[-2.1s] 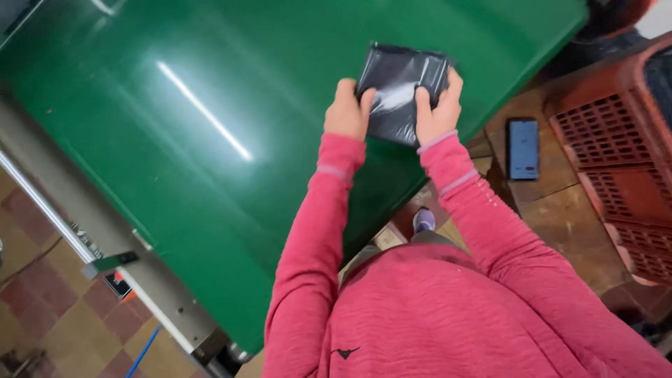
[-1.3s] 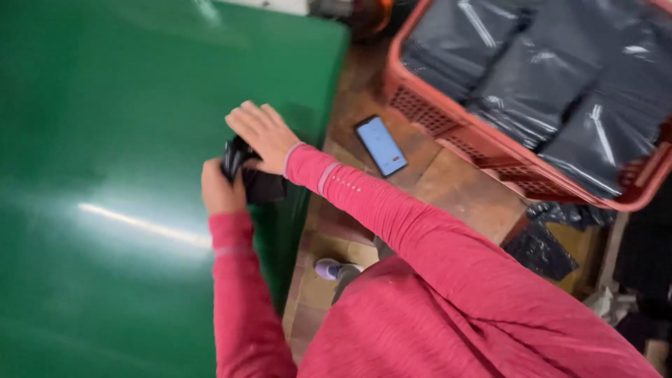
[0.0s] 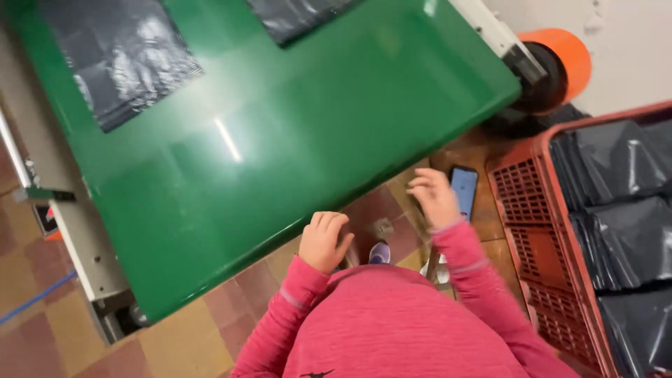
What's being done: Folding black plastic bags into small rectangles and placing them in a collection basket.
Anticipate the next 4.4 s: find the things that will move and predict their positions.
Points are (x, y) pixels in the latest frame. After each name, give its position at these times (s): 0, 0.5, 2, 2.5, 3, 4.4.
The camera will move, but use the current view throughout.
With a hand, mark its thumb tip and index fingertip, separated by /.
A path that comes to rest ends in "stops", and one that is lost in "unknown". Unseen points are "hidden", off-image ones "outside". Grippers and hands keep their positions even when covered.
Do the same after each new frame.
black plastic bag: (299, 13) (299, 13) outside (307, 30) (326, 55) (339, 120)
black plastic bag: (118, 47) (118, 47) (118, 47) (118, 47) (118, 47) (126, 193)
left hand: (348, 236)/(345, 218) (340, 212)/(343, 185) (270, 43)/(256, 32) (254, 91)/(286, 84) (311, 136)/(307, 120) (174, 259)/(165, 245)
right hand: (420, 188)/(420, 177) (409, 167)/(405, 158) (342, 20)/outside (385, 72)/(376, 66) (330, 128)/(318, 103) (249, 250)/(226, 217)

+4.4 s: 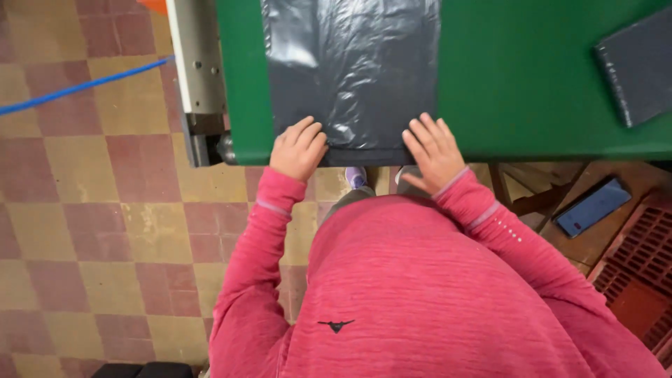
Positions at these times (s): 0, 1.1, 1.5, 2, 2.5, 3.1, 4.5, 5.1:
black plastic bag: (640, 68) (640, 68) (640, 68) (640, 68) (640, 68) (640, 68) (670, 95) outside
black plastic bag: (352, 63) (377, 51) (377, 58) (378, 65) (401, 78) (452, 76) (620, 58) outside
left hand: (323, 151)/(321, 132) outside (344, 1)/outside (284, 40)/(302, 33) (332, 130)/(333, 123) (441, 45)/(426, 31) (667, 60)/outside outside
right hand: (405, 176)/(406, 132) outside outside (432, 96)/(429, 86) (388, 140)/(386, 107) (458, 102)/(455, 86) outside outside

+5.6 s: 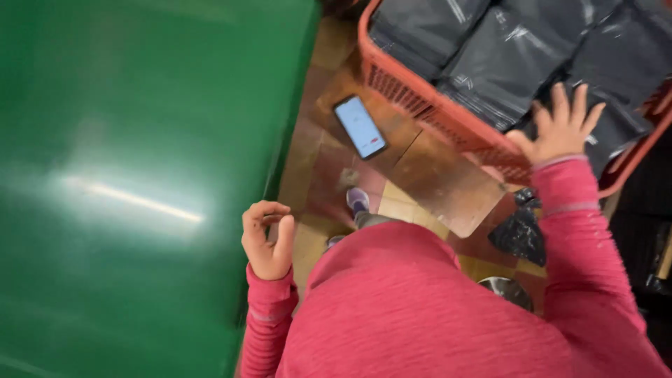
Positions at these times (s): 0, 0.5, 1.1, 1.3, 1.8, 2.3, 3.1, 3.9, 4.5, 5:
black plastic bag: hidden hidden (136, 173) (148, 179) (93, 153) (115, 151) (78, 164) (154, 167) (138, 183) (138, 183)
black plastic bag: hidden (63, 341) (63, 341) (63, 341) (63, 341) (63, 341) (63, 341) (63, 341) (116, 332) (106, 330)
left hand: (287, 217)/(274, 206) (268, 315)/(253, 312) (247, 267)/(222, 248) (236, 222)/(228, 207) (108, 196)/(109, 195) (88, 183)/(89, 185) (147, 210)/(105, 211) (156, 175)/(154, 179) (164, 371)/(128, 377) outside
right hand: (508, 132)/(540, 103) (310, 236)/(306, 228) (299, 187)/(289, 175) (303, 183)/(287, 165) (189, 90)/(172, 67) (104, 104)/(72, 88) (176, 138)/(163, 137) (212, 156)/(206, 150) (200, 335)/(152, 329) (182, 315)/(157, 322)

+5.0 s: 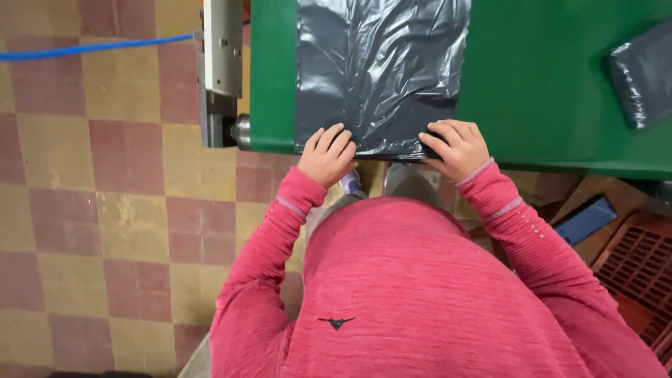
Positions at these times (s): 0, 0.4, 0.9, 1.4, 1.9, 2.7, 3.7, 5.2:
black plastic bag: (644, 76) (644, 76) (644, 76) (644, 76) (644, 76) (644, 76) outside hidden
black plastic bag: (378, 63) (423, 58) (407, 72) (410, 71) (420, 63) (454, 88) outside hidden
left hand: (350, 158)/(350, 145) (342, 138)/(341, 129) outside (325, 11)/(370, 24) (359, 99)/(363, 76) (450, 68)/(437, 51) outside (642, 263)/(650, 252)
right hand: (427, 156)/(423, 135) (488, 146)/(483, 134) outside (483, 47)/(482, 32) (451, 109)/(453, 91) (461, 109)/(458, 106) outside outside

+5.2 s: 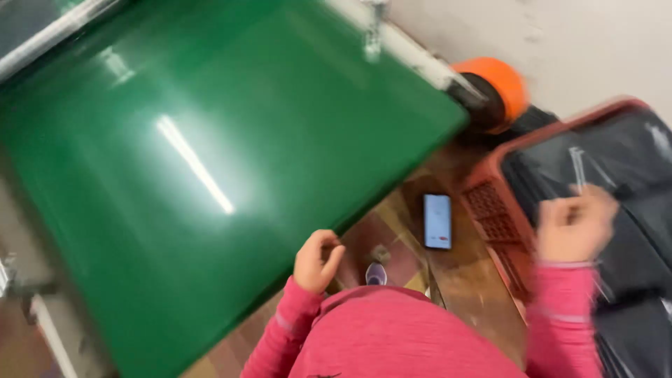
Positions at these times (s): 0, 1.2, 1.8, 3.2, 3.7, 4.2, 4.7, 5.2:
black plastic bag: hidden (273, 110) (307, 141) (303, 145) (311, 153) (322, 156) (314, 174) (314, 174)
black plastic bag: hidden (146, 247) (146, 247) (146, 247) (146, 247) (146, 247) (186, 280) (203, 256)
left hand: (339, 248)/(332, 239) (329, 277)/(316, 242) (347, 232)/(350, 218) (239, 172)/(264, 160) (308, 205)/(306, 204) (296, 160)/(293, 159) (180, 346)/(169, 325) (196, 344)/(189, 337)
right hand: (553, 205)/(569, 202) (406, 205)/(398, 204) (422, 213)/(417, 184) (348, 136)/(339, 132) (315, 204)/(298, 185) (347, 159)/(340, 163) (282, 271)/(268, 248) (253, 301)/(223, 290)

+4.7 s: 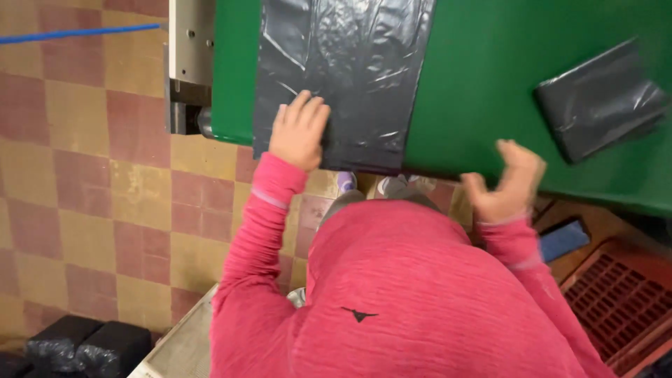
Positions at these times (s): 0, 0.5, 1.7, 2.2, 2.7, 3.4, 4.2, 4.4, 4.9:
black plastic bag: (601, 101) (601, 101) (601, 101) (601, 101) (601, 101) (601, 101) (602, 115) (575, 124) (642, 221)
black plastic bag: (341, 68) (370, 60) (386, 58) (377, 83) (393, 110) (434, 133) (558, 96) (532, 92) (589, 139)
left hand: (321, 134)/(334, 107) (325, 142)/(327, 132) outside (303, 43)/(310, 29) (345, 137)/(343, 134) (448, 108)/(438, 94) (612, 103)/(599, 80) (580, 93)/(589, 67) (664, 233)/outside
right hand: (474, 174)/(503, 146) (393, 157)/(394, 125) outside (422, 108)/(417, 95) (351, 158)/(346, 140) (465, 147)/(480, 140) (649, 133)/outside (646, 138)/outside outside

